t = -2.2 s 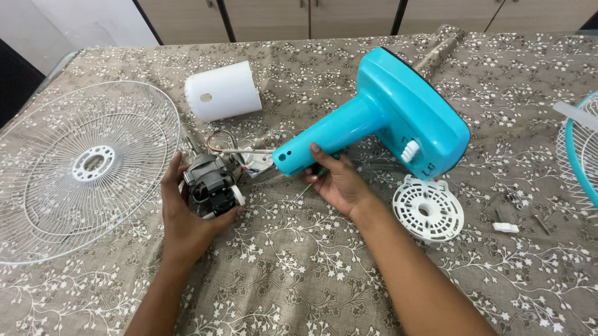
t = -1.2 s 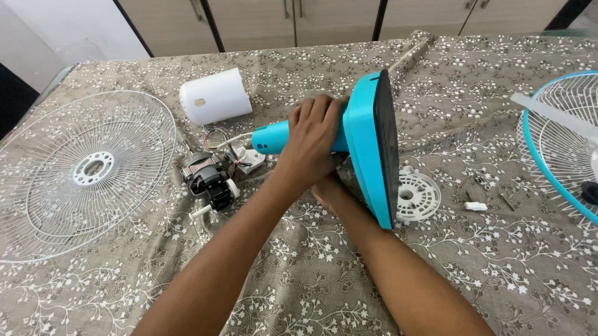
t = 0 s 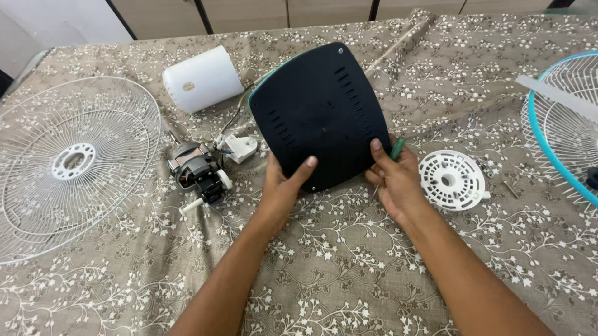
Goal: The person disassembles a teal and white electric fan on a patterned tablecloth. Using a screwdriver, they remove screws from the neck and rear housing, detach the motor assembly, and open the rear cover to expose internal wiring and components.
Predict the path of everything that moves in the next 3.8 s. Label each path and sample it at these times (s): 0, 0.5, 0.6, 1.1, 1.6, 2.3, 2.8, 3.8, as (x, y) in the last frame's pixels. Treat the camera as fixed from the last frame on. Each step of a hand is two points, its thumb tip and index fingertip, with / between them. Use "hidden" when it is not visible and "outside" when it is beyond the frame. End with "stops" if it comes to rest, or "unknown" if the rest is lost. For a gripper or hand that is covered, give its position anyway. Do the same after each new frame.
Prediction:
green-handled screwdriver: (395, 153) (372, 189) (364, 193) (351, 204) (348, 198) (342, 198) (330, 193) (448, 201)
left hand: (302, 155)/(289, 136) (308, 157)/(281, 132) stops
right hand: (374, 141)/(373, 146) (369, 185)/(361, 190) (354, 191)/(358, 190) (342, 204)/(338, 192) (340, 201)/(336, 188) (344, 201)/(329, 191) (325, 202)/(330, 193) (417, 221)/(443, 186)

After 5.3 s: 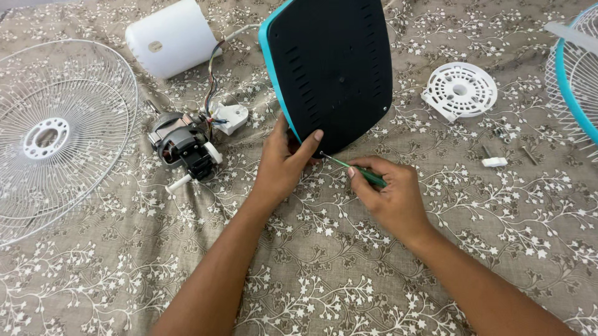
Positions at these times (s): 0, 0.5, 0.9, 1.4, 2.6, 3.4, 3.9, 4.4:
green-handled screwdriver: (361, 173) (352, 176) (350, 171) (351, 175) (344, 168) (356, 175) (344, 170) (336, 170)
left hand: (319, 132)/(306, 111) (318, 134)/(308, 119) (318, 134)/(309, 124) stops

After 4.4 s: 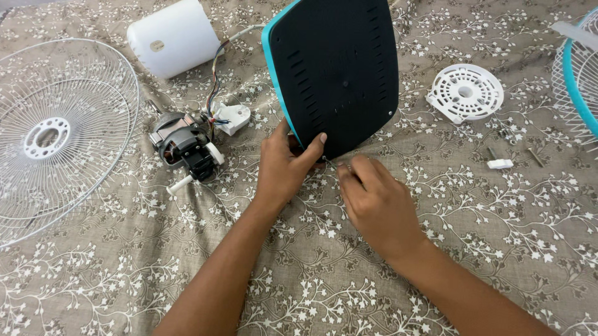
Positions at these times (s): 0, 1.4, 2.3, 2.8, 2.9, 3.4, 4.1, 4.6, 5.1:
left hand: (324, 135)/(314, 126) (324, 137)/(314, 127) (323, 138)/(312, 127) (323, 137)/(312, 127) (323, 137)/(313, 127) (323, 138)/(312, 126) (312, 126)/(311, 123) stops
right hand: (343, 180)/(346, 175) (337, 183)/(348, 172) (342, 186)/(344, 179) (343, 178)/(347, 170) (343, 183)/(344, 170) (355, 181)/(353, 168) (329, 166)/(335, 158) stops

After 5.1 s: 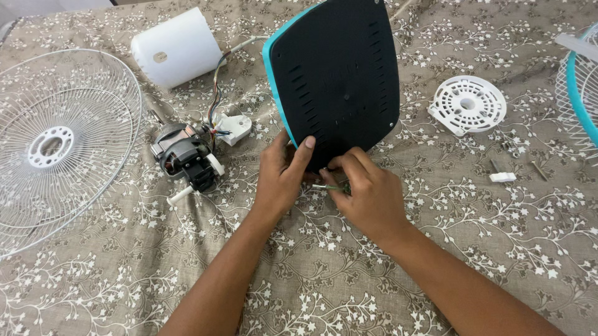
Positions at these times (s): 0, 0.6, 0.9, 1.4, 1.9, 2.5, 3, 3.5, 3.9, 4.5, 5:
green-handled screwdriver: (340, 189) (339, 190) (342, 184) (342, 185) (343, 184) (344, 186) (345, 184) (373, 179) (558, 174) (554, 176) (573, 171)
left hand: (310, 138)/(310, 134) (310, 137)/(311, 132) (311, 137)/(311, 133) (312, 137)/(312, 133) (311, 136)/(311, 131) (311, 137)/(311, 132) (312, 137)/(313, 132) (311, 136)/(311, 132) (311, 136)/(311, 126) (308, 134)/(309, 124) (324, 147)/(305, 128)
right hand: (327, 176)/(337, 171) (331, 179)/(331, 167) (332, 185)/(335, 168) (330, 185)/(335, 165) (329, 186)/(334, 165) (331, 183)/(331, 169) (329, 186)/(332, 170) (362, 174)/(344, 148) (521, 156)/(524, 148) (530, 177)/(537, 163) (539, 167)/(577, 144)

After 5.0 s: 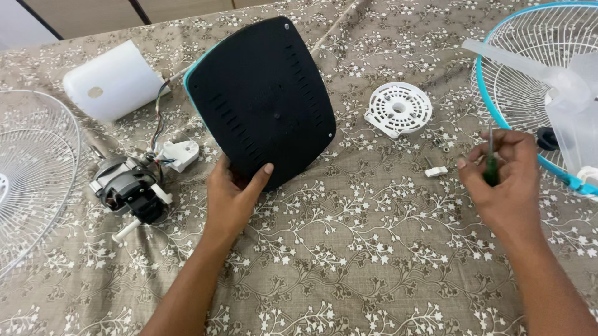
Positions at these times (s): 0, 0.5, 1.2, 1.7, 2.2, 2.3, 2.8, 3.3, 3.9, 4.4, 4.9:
teal fan base with black underside: (263, 105) (239, 115) stops
green-handled screwdriver: (491, 163) (355, 190) (339, 170) (336, 168) (332, 171) (329, 173) (328, 167) stops
small silver screw: (330, 135) (330, 135) (302, 153) stops
left hand: (269, 166)/(252, 149) (244, 155)/(218, 137) (252, 156)/(216, 135) (253, 155)/(217, 135) stops
right hand: (463, 162)/(490, 139) (347, 200)/(336, 186) (326, 171)/(323, 164) (326, 171)/(323, 161) (326, 172)/(323, 165) (321, 173)/(320, 162) (331, 177)/(322, 161) (329, 177)/(318, 160) (326, 174)/(319, 164) (329, 178)/(317, 163) (323, 173)/(320, 163)

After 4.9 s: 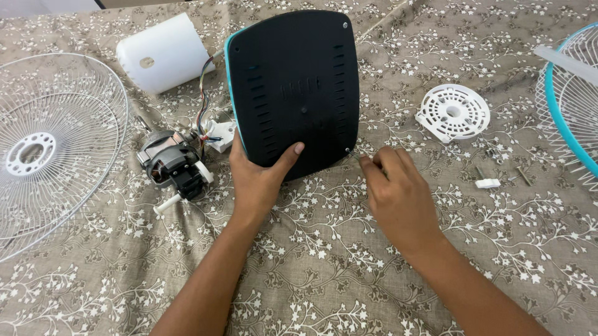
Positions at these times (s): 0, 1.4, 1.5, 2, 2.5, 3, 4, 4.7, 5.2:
green-handled screwdriver: (377, 167) (384, 172) (385, 173) (380, 174) (373, 168) (378, 178) (376, 173) (375, 168) (364, 164)

